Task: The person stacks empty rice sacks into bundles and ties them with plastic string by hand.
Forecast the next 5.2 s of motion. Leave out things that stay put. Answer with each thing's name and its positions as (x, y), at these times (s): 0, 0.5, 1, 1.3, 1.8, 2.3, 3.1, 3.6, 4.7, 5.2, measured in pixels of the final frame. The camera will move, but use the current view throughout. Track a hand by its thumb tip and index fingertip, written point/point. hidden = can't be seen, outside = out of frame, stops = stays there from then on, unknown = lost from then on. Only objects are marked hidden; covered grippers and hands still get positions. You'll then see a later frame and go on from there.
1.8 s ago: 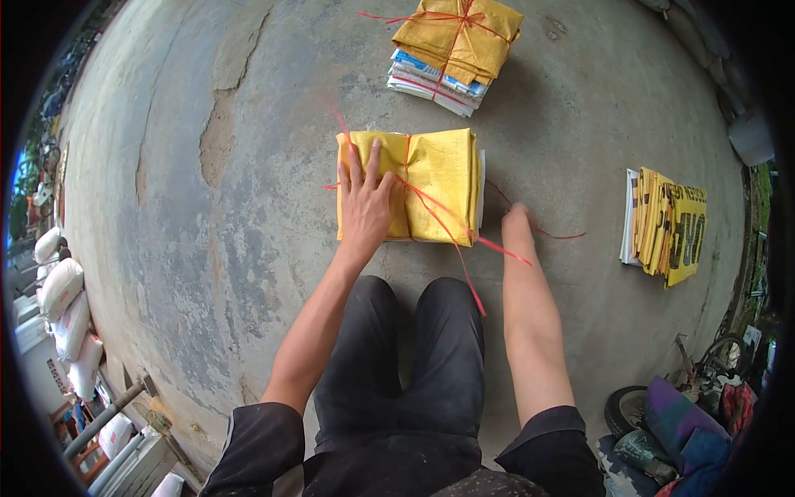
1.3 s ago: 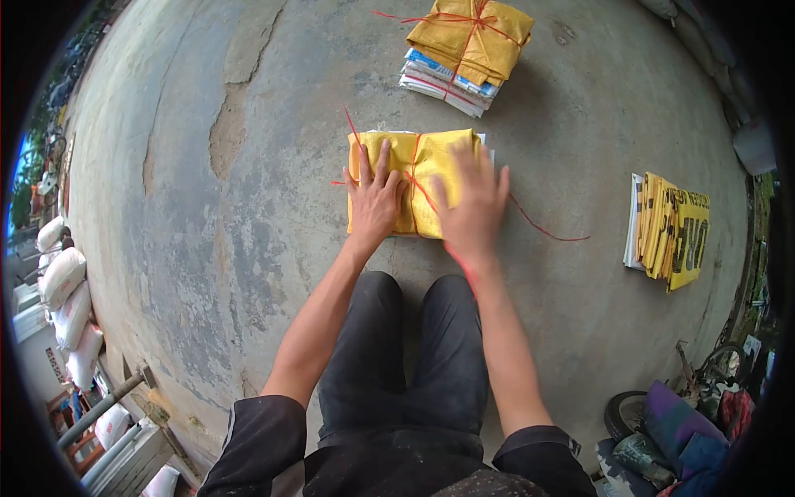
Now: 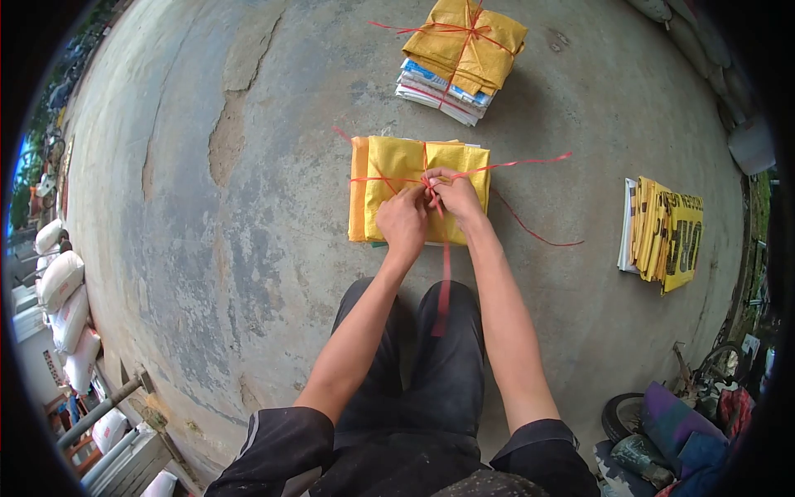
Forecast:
long red plastic string: (427, 184) (426, 185) (425, 183) (424, 186) (430, 196) (424, 193) (427, 194) (429, 192) (422, 202) (423, 204)
short red plastic string: (530, 232) (530, 232) (530, 232) (530, 232) (530, 232) (532, 243) (521, 226) (505, 241) (435, 215) (423, 220)
left hand: (423, 194)/(421, 191) (429, 207)/(429, 196) (416, 202)/(407, 189) (392, 196)/(382, 183) (439, 204)/(440, 193) (454, 211)/(453, 202) (444, 209)/(443, 204) (435, 194)/(435, 191) (421, 212)/(423, 214) (409, 212)/(415, 215)
right hand: (428, 180)/(422, 178) (426, 191)/(426, 193) (437, 182)/(439, 189) (493, 186)/(494, 202) (504, 226)/(505, 240) (517, 220)/(506, 218) (508, 232)/(508, 233) (494, 249)/(494, 249) (441, 216)/(436, 220) (432, 221)/(434, 203)

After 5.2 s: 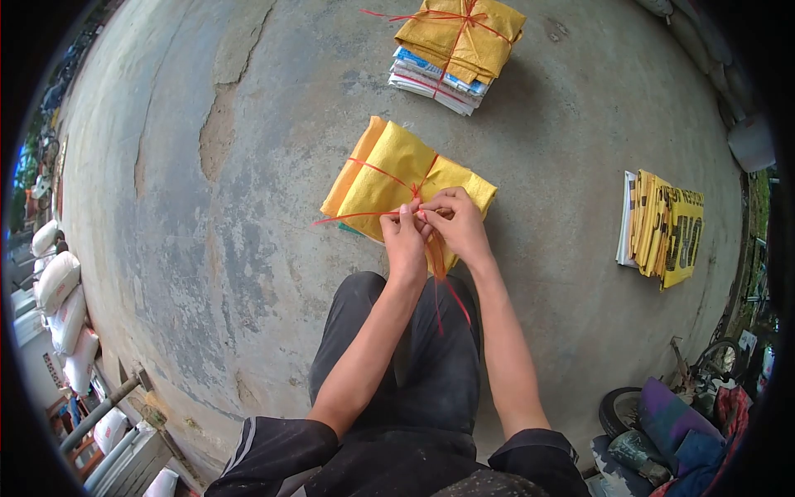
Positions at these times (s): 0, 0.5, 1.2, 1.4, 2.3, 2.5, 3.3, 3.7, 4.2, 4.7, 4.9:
bundle of folded yellow, white and green sacks: (409, 194) (409, 194) (399, 188) (400, 192) (410, 215) (409, 218) (399, 259) (402, 243) (401, 233) (405, 234) (411, 241)
long red plastic string: (416, 196) (419, 194) (418, 184) (415, 191) (413, 211) (412, 211) (408, 254) (407, 257) (401, 236) (405, 240) (408, 249)
short red plastic string: (416, 214) (435, 194) (450, 236) (472, 257) (477, 297) (476, 304) hidden hidden hidden hidden hidden
left hand: (401, 205)/(408, 208) (410, 195)/(411, 197) (460, 247)/(461, 240) (464, 263)/(469, 252) (465, 303)/(470, 299) (359, 270)/(368, 268) (408, 254)/(410, 258) (412, 253)/(404, 260) (391, 249)/(387, 257) (394, 258)/(390, 261) (390, 259)/(390, 268)
right hand: (426, 214)/(428, 195) (455, 195)/(457, 195) (411, 154)/(408, 150) (408, 156)/(403, 153) (412, 170)/(413, 170) (426, 190)/(424, 194) (413, 265)/(418, 262) (466, 221)/(481, 208) (451, 226)/(455, 210) (453, 244)/(450, 239) (459, 256)/(462, 247)

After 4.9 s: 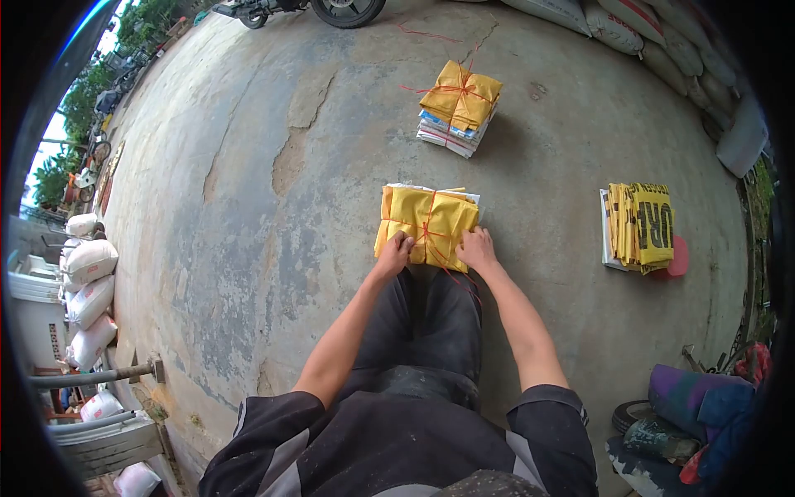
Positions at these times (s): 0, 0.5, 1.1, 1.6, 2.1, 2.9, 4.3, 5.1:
long red plastic string: (425, 230) (421, 219) (425, 207) (427, 204) (429, 206) (433, 207) (433, 215) (433, 217)
left hand: (413, 236)/(412, 245) (422, 205)/(422, 214) (403, 189)/(405, 195) (432, 190)/(428, 183) (433, 222)/(428, 214) (431, 205)/(426, 210) (432, 214)/(432, 218) (431, 218)/(431, 224)
right hand: (463, 245)/(465, 240) (422, 222)/(423, 217) (435, 198)/(432, 201) (425, 209)/(426, 209) (434, 199)/(429, 203) (441, 204)/(438, 204) (438, 217)/(434, 216) (436, 217)/(435, 217)

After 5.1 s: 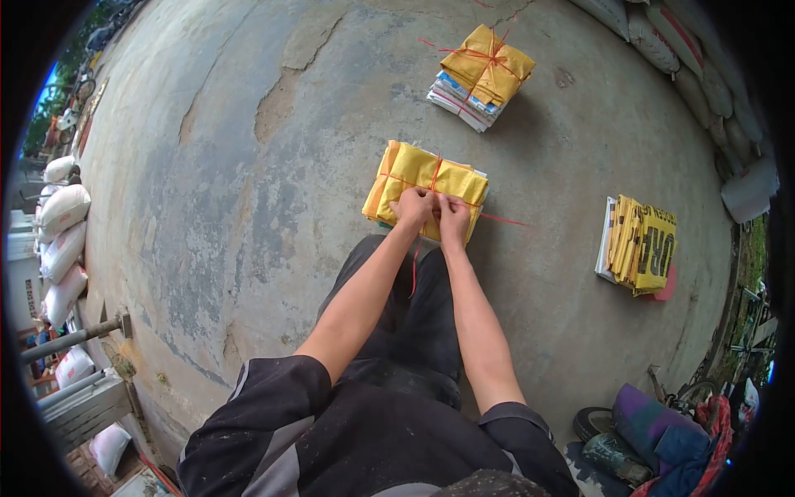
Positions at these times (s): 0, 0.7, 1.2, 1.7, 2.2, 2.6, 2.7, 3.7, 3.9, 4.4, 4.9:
bundle of folded yellow, white and green sacks: (425, 194) (425, 194) (425, 190) (428, 192) (423, 200) (429, 258) (424, 256) (407, 260) (402, 261) (399, 277) (397, 282)
long red plastic string: (435, 194) (431, 189) (430, 186) (429, 187) (419, 223) (403, 327) (396, 331) (395, 283) (395, 287) (391, 300) (384, 293)
left hand: (432, 194)/(430, 199) (432, 194)/(425, 197) (420, 187)/(417, 182) (388, 179)/(370, 173) (377, 242)/(362, 200) (365, 294)/(352, 264) (357, 289)/(343, 259) (407, 217)/(368, 187) (411, 242)/(360, 202) (416, 270)/(384, 231) (388, 262)/(392, 236)
right hand: (439, 195)/(436, 193) (435, 177)/(443, 179) (466, 183)/(467, 189) (460, 198)/(470, 202) (467, 250)/(498, 211) (463, 366)/(539, 299) (466, 387)/(540, 292) (450, 236)/(468, 220) (442, 244)/(454, 239) (431, 277)/(450, 250) (443, 281)/(448, 280)

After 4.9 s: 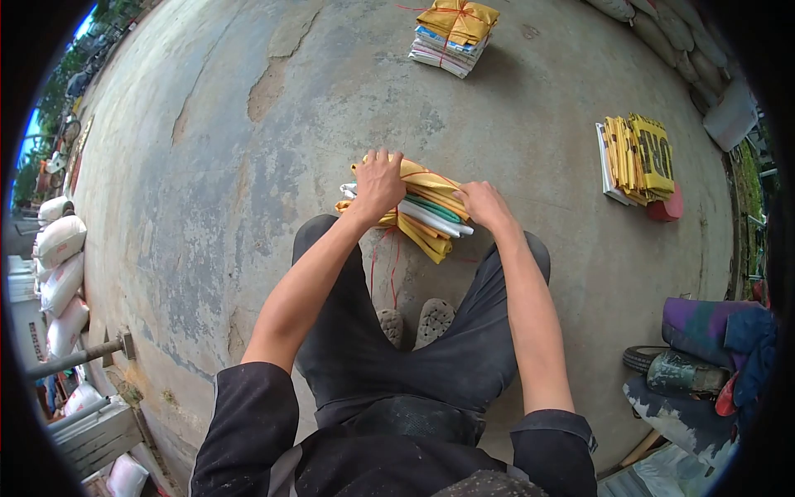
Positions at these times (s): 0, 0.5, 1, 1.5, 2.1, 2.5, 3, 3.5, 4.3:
long red plastic string: (397, 220) (400, 221) (404, 181) (423, 195) (403, 191) (399, 190) stops
left hand: (397, 181)/(397, 155) (364, 175)/(313, 200) (389, 170)/(354, 151) (406, 192)/(381, 164) (395, 220)/(396, 204) (414, 221)/(397, 208) (405, 213)/(396, 210) (406, 224)/(395, 197) (382, 188)/(363, 177)
right hand: (458, 193)/(463, 196) (419, 188)/(424, 165) (427, 182)/(432, 185) (443, 206)/(452, 214) (431, 200)/(440, 207) (409, 206)/(432, 206) (418, 214)/(435, 203) (420, 212)/(430, 188) (390, 174)/(448, 155)

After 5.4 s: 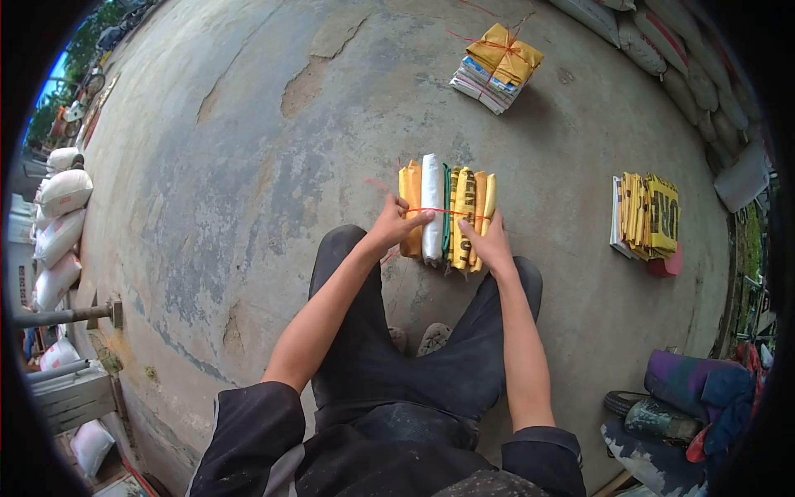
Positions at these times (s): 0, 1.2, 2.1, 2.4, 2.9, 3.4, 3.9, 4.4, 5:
bundle of folded yellow, white and green sacks: (446, 215) (465, 219) (467, 218) (466, 217) (465, 216) (461, 214) (460, 217) (455, 214) (447, 212)
long red plastic string: (441, 211) (450, 214) (445, 220) (454, 218) (452, 215) (447, 209) (459, 218) (463, 210) (413, 202)
left hand: (431, 214)/(407, 204) (442, 227)/(430, 210) (444, 231)/(425, 207) (460, 232)/(425, 202) (467, 228)/(423, 201) (458, 215)/(418, 195) (459, 224)/(450, 191) (484, 236)/(460, 213) (474, 216)/(477, 187)
right hand: (459, 222)/(483, 210) (464, 197)/(475, 197) (450, 208)/(477, 195) (471, 198)/(473, 191) (467, 200)/(481, 193) (476, 192)/(478, 187) (480, 201)/(482, 195) (496, 196)/(504, 200) (485, 208)/(492, 207)

